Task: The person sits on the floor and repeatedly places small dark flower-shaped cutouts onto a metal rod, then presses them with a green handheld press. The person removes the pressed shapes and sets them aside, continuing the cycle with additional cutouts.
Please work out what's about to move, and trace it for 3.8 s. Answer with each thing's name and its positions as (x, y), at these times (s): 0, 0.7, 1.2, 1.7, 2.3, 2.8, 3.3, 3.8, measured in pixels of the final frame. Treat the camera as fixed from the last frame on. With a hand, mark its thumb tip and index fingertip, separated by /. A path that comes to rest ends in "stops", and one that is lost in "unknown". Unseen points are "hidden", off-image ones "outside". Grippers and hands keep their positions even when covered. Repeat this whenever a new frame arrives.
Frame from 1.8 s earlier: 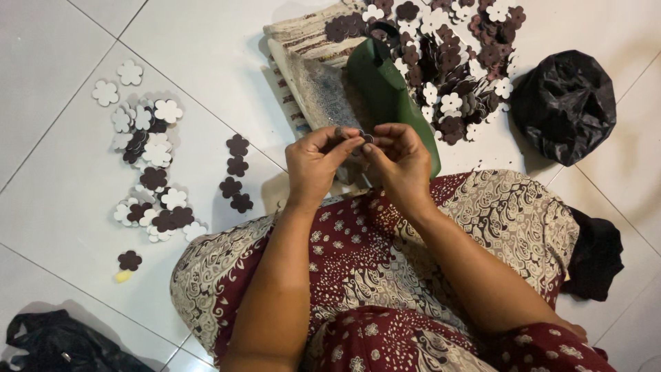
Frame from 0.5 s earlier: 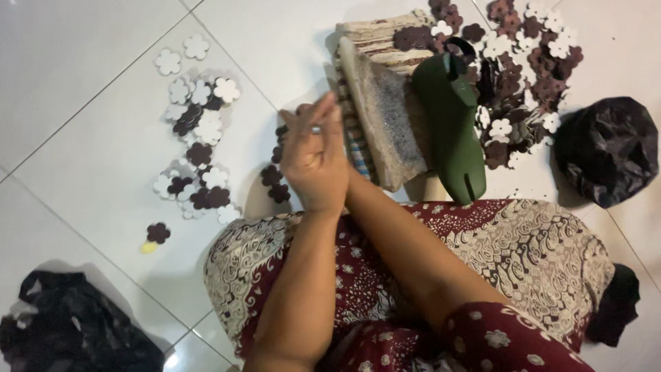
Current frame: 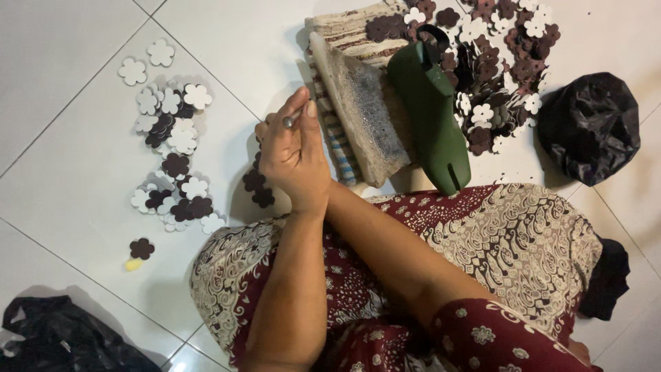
green plastic shoe last: (430, 114) (430, 114) (430, 114) (426, 106) (426, 102) (449, 106) (425, 146) (617, 128)
metal punch rod: (294, 117) (361, 118) (367, 122) (376, 128) (388, 136) (401, 146) (399, 144) (396, 143)
dark flower cutout: (299, 138) (381, 142) (385, 146) (394, 149) (394, 149) hidden hidden hidden
left hand: (311, 109)/(303, 96) (372, 121)/(373, 113) (381, 129)/(378, 120) (389, 134)/(387, 127) (396, 143)/(396, 135) (399, 152)/(401, 140) (394, 157)/(402, 140) (393, 149)/(395, 146)
right hand: (278, 146)/(277, 131) (389, 147)/(391, 137) (398, 152)/(403, 137) (441, 145)/(470, 118) (424, 151)/(469, 116) (447, 182)/(497, 125) (437, 219)/(470, 164) (490, 229)/(544, 163)

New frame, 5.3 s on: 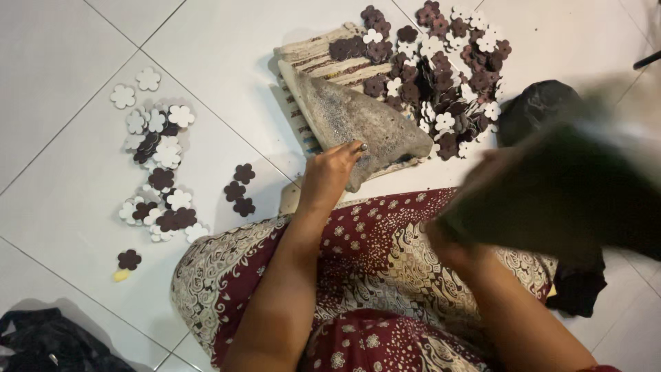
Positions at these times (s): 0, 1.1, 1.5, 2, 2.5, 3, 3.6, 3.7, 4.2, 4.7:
green plastic shoe last: (553, 186) (388, 119) stops
metal punch rod: (360, 149) (350, 138) (320, 129) (289, 119) (325, 132) (270, 121) (322, 124) (328, 127) (338, 134) (358, 137)
dark flower cutout: (244, 174) (244, 174) (244, 174) (244, 174) (244, 174) (287, 162) (348, 146) (350, 148) (357, 151) (357, 151)
left hand: (360, 154)/(361, 146) (362, 144)/(361, 135) (339, 130)/(336, 127) (300, 117)/(298, 106) (337, 130)/(330, 113) (290, 113)/(290, 105) (335, 127)/(333, 116) (342, 132)/(341, 118) (349, 140)/(349, 129) (362, 145)/(364, 132)
right hand: (403, 225)/(435, 175) (375, 150)/(386, 134) (380, 153)/(392, 135) (421, 124)/(448, 100) (249, 166)/(236, 147) (280, 165)/(280, 159) (354, 145)/(358, 136) (359, 147)/(362, 134) (396, 153)/(420, 121) (392, 155)/(421, 121)

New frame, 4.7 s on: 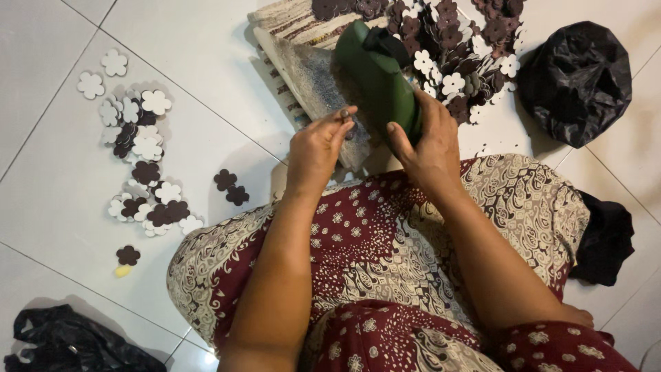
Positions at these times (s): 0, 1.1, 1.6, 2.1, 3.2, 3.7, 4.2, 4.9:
green plastic shoe last: (378, 85) (376, 126) (374, 120) (597, 143) (404, 123) (385, 120) (383, 81) (389, 83)
metal punch rod: (346, 115) hidden hidden (358, 123) hidden hidden (339, 112) (332, 108)
left hand: (352, 123)/(352, 108) (346, 136)/(352, 123) (350, 139)/(351, 121) (363, 128)/(368, 115) (357, 129)/(356, 114) (354, 134)/(355, 122) (348, 116)/(348, 101) (345, 114)/(343, 107)
right hand: (387, 131)/(419, 89) (385, 199)/(419, 125) (384, 194)/(414, 124) (422, 216)/(471, 151) (401, 208)/(445, 142) (397, 196)/(426, 125) (375, 137)/(402, 95) (362, 131)/(375, 114)

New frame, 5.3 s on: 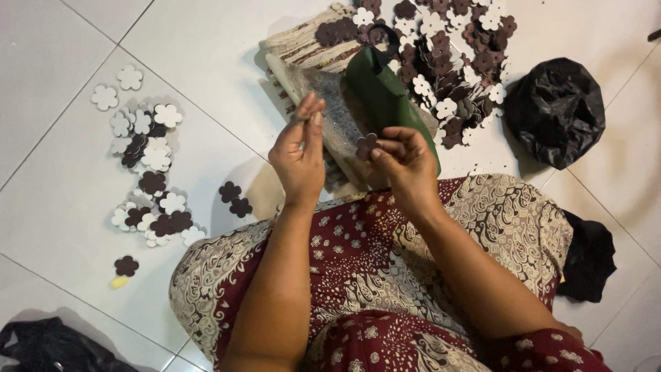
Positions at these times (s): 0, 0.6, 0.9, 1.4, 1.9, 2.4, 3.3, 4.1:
green plastic shoe last: (390, 103) (390, 103) (390, 103) (390, 103) (390, 103) (385, 107) (380, 102) (577, 132)
metal punch rod: (304, 117) (320, 127) (314, 122) (306, 115) (298, 108) (335, 125) (352, 134) (364, 139)
dark flower cutout: (229, 191) (229, 191) (229, 191) (222, 190) (351, 144) (357, 146) (357, 146) hidden
left hand: (317, 117)/(315, 98) (324, 124)/(323, 101) (325, 125)/(318, 99) (281, 110)/(272, 92) (315, 113)/(309, 94) (347, 130)/(345, 123) (359, 138)/(360, 128) (364, 143)/(366, 142)
right hand: (375, 152)/(385, 131) (421, 105)/(441, 86) (251, 186)/(241, 169) (216, 174)/(212, 171) (354, 147)/(364, 139) (399, 136)/(421, 112) (392, 135)/(419, 108) (431, 214)/(452, 180)

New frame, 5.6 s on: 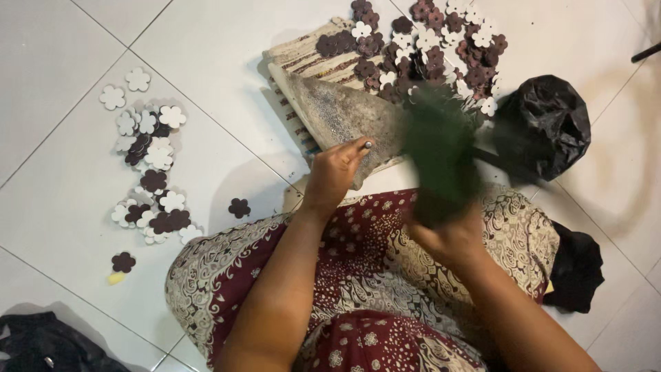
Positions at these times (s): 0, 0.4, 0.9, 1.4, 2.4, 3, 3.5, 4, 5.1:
green plastic shoe last: (440, 155) (404, 145) (396, 158) (389, 160) (367, 120) stops
metal punch rod: (366, 147) hidden hidden hidden (353, 140) (313, 122) (302, 120) hidden (229, 107)
dark flower cutout: hidden hidden hidden hidden (371, 143) (385, 137) hidden hidden hidden
dark flower cutout: (239, 208) (239, 208) (239, 208) (239, 208) (239, 208) (239, 208) (239, 208) (239, 208) (302, 178)
triangular gray stone slab: (345, 119) (345, 119) (345, 119) (345, 119) (345, 119) (345, 119) (341, 120) (314, 102) (313, 130)
folded striped cloth: (306, 57) (306, 57) (306, 57) (306, 57) (306, 57) (306, 57) (305, 58) (304, 53) (283, 68)
left hand: (364, 151)/(369, 142) (369, 152)/(368, 140) (363, 157)/(370, 146) (363, 158)/(372, 153) (365, 145)/(363, 135) (317, 120)/(314, 108) (316, 120)/(312, 107) (322, 120)/(316, 105) (245, 103)/(238, 86)
right hand: (407, 216)/(416, 203) (409, 227)/(441, 159) (407, 228)/(435, 158) (409, 229)/(430, 167) (373, 152)/(384, 135) (398, 145)/(405, 123) (337, 183)/(333, 166) (284, 165)/(285, 157) (258, 200)/(252, 186)

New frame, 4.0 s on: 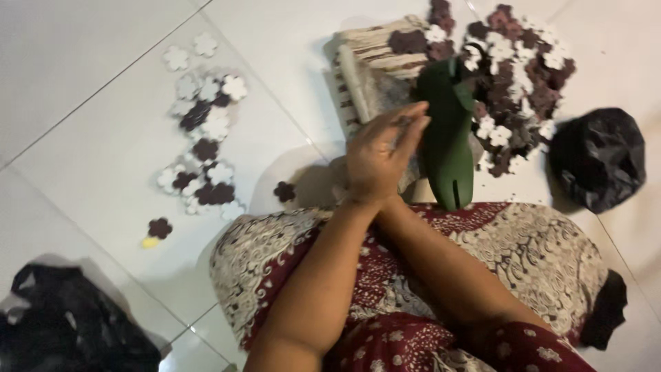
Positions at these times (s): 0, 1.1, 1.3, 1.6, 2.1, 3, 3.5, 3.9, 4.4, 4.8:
green plastic shoe last: (447, 130) (447, 130) (447, 130) (447, 130) (447, 130) (440, 132) (439, 131) (441, 131) (449, 132) (615, 184)
metal punch rod: hidden (326, 94) (338, 91) (349, 96) (375, 114) (383, 157) (397, 164) (396, 164) (404, 168) (399, 162)
dark flower cutout: (284, 191) (354, 176) (367, 173) (377, 170) (378, 167) (378, 167) (378, 167) (378, 167) hidden hidden
triangular gray stone slab: (388, 101) (376, 129) stops
folded striped cloth: (378, 48) (354, 59) stops
left hand: (421, 123)/(417, 106) (344, 92)/(339, 73) (335, 90)/(336, 71) (351, 94)/(350, 75) (388, 123)/(388, 106) (394, 162)/(394, 151) (404, 169)/(408, 154) (402, 168)/(406, 156) (408, 173)/(410, 160) (402, 172)/(409, 163)
right hand: (341, 160)/(343, 152) (316, 193)/(311, 178) (377, 176)/(376, 163) (391, 173)/(393, 160) (419, 166)/(432, 148) (423, 190)/(476, 140) (422, 191)/(477, 140) (425, 194)/(478, 141) (435, 196)/(484, 138) (489, 278)/(579, 227)

